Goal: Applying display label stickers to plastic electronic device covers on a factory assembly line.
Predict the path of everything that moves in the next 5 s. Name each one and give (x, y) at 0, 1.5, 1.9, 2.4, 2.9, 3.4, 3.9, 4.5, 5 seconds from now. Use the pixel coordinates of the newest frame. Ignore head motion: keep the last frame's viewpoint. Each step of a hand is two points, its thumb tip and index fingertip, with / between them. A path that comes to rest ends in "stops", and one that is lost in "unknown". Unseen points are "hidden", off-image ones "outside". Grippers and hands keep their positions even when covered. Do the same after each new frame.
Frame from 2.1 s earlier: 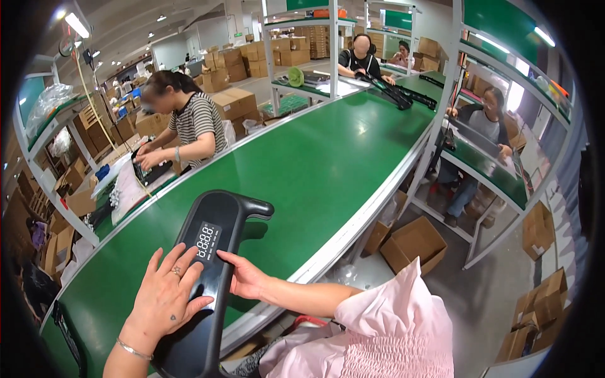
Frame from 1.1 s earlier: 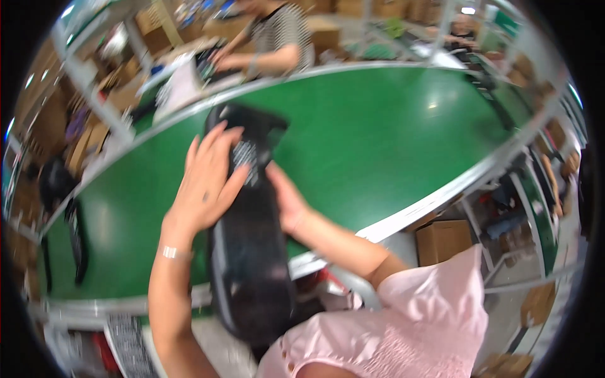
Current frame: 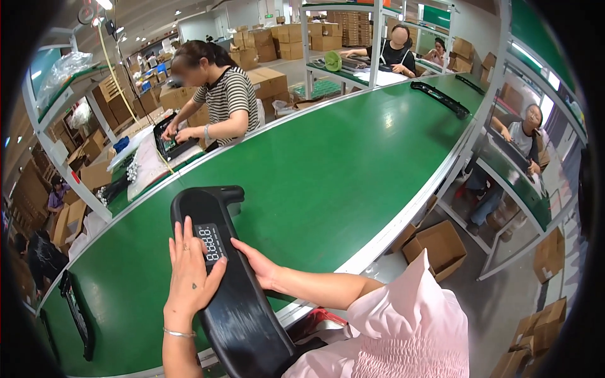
black plastic console cover: (227, 283) (223, 279) (186, 229) (186, 223) (186, 223) (186, 223) (186, 223) (191, 180) (133, 242)
black plastic console cover: (78, 314) (78, 314) (78, 314) (78, 314) (78, 314) (86, 314) (121, 356) outside outside
left hand: (222, 261)/(202, 251) (172, 343)/(159, 332) (166, 354)/(156, 346) (173, 351)/(163, 341) outside outside outside unknown
right hand: (232, 238)/(210, 249) (243, 224)/(223, 235) (211, 193)/(200, 198) (205, 227)/(209, 232) outside (115, 326)/(104, 322) (157, 314)/(143, 296) (198, 167)/(198, 157) (146, 229)/(139, 225)

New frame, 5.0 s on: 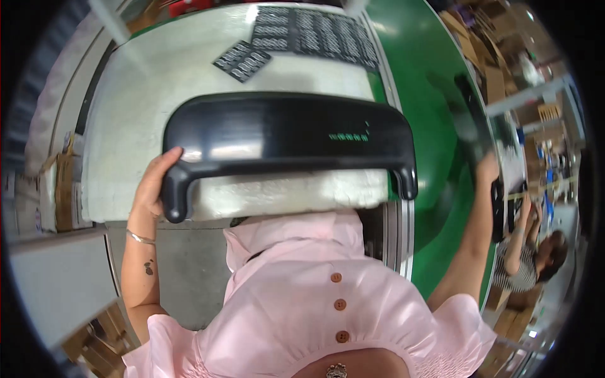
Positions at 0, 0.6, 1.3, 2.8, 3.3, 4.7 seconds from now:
black plastic console cover: (477, 137) (456, 130) (456, 130) hidden hidden hidden
black plastic console cover: (288, 134) (296, 126) (287, 129) (287, 129) (287, 129) (254, 136)
black digit display sticker: (250, 65) (250, 65) (250, 65) (360, 59) (341, 66) (323, 126)
left hand: (178, 150)/(186, 155) (164, 169)/(155, 145) (196, 75)/(186, 48) (280, 90)/(287, 44) (375, 208)/(384, 182) (303, 163)/(280, 99)
right hand: (482, 157)/(486, 151) (419, 129)/(414, 123) (382, 52)/(388, 62) (380, 63)/(377, 58) (363, 70)/(362, 64) (343, 120)/(343, 106)

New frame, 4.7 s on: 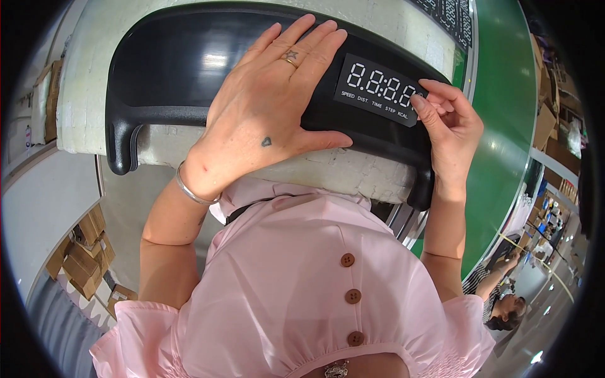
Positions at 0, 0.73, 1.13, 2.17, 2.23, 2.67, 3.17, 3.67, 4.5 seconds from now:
black plastic console cover: (279, 76) (278, 73) (281, 73) (310, 78) (313, 79) (312, 81) (312, 83) (323, 82) (550, 190)
black digit display sticker: (380, 90) (379, 93) (378, 94) (369, 100) (370, 100) (370, 102) (364, 99) (361, 90) (549, 150)
left hand: (336, 134)/(339, 34) (332, 138)/(328, 54) (332, 138)/(323, 65) (327, 144)/(335, 67) (327, 145)/(335, 67) unknown
right hand: (411, 99)/(420, 81) (410, 104)/(418, 84) (409, 104)/(416, 84) (399, 96)/(411, 94) (401, 97)/(412, 94) (401, 95)/(417, 90) (419, 105)/(441, 98) (378, 149)/(427, 101) (491, 133)/(499, 106)

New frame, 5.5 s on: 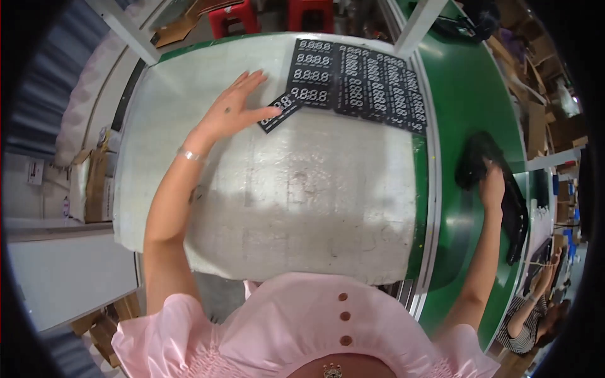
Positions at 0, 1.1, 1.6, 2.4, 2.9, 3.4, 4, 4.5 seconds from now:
black plastic console cover: (501, 194) (490, 270) stops
black plastic console cover: (467, 38) (467, 38) (467, 38) (467, 38) (467, 38) (478, 60) (373, 68) (295, 225)
black digit display sticker: (279, 112) (247, 141) (307, 126) (384, 88) hidden hidden hidden (450, 162)
left hand: (274, 115)/(264, 80) (202, 113)/(197, 100) (147, 111)/(142, 96) (312, 159)/(327, 134) (315, 176)/(317, 148) (338, 176)/(343, 148) (190, 76)/(193, 48) (249, 213)/(219, 178)
right hand: (485, 172)/(483, 156) (287, 134)/(283, 124) (333, 133)/(338, 132) (400, 102)/(396, 99) (446, 47)/(466, 45) (465, 78)/(479, 56) (530, 188)/(562, 184) (420, 198)/(443, 176)

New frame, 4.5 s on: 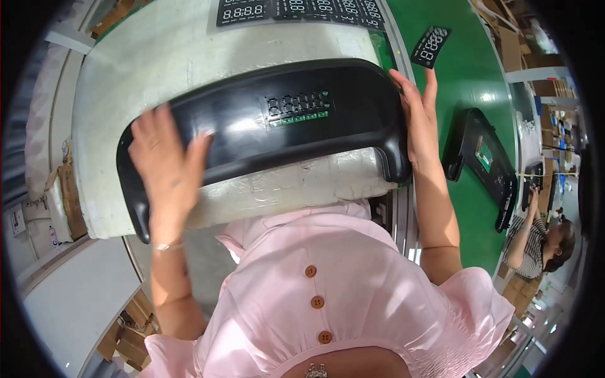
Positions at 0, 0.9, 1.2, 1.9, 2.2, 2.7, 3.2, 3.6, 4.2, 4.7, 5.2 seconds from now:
black plastic console cover: (265, 121) (270, 108) (261, 109) (255, 109) (252, 111) (253, 106) (253, 102) (261, 98) (272, 99) (275, 100) (277, 97)
black digit display sticker: (430, 46) (382, 34) (328, 81) (330, 89) (330, 89) (329, 89) (330, 89) (327, 86) (327, 92) stops
left hand: (211, 136)/(171, 105) (316, 168)/(306, 158) (290, 136)/(254, 68) (307, 138)/(274, 65) (307, 140)/(274, 67) unknown
right hand: (407, 83)/(426, 67) (413, 55)/(415, 41) (361, 82)/(357, 54) (360, 84)/(355, 65) (359, 86)/(355, 66) (358, 85)/(353, 65) (359, 83)/(354, 63) (358, 82)/(352, 62) (350, 86)/(353, 69) (349, 83)/(356, 61) (352, 80)/(368, 60)

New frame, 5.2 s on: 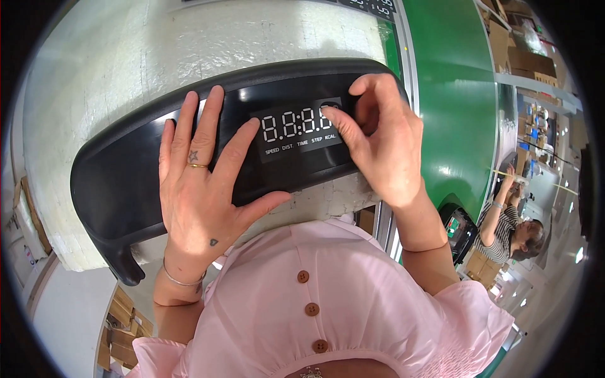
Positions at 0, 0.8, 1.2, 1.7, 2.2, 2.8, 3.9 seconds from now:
black plastic console cover: (238, 144) (243, 142) (348, 209) hidden (470, 24) (549, 90) (549, 90)
black digit display sticker: (298, 129) (294, 120) (298, 93) hidden hidden hidden hidden
black digit display sticker: hidden hidden hidden hidden outside (400, 17) hidden
left hand: (278, 196)/(249, 124) (246, 199)/(247, 155) (254, 190)/(258, 171) (310, 139)/(320, 121) (248, 39)/(252, 13) outside unknown
right hand: (334, 109)/(359, 86) (402, 152)/(390, 136) (305, 140)/(291, 117) (554, 99)/(557, 98) (454, 27)/(454, 16) outside unknown

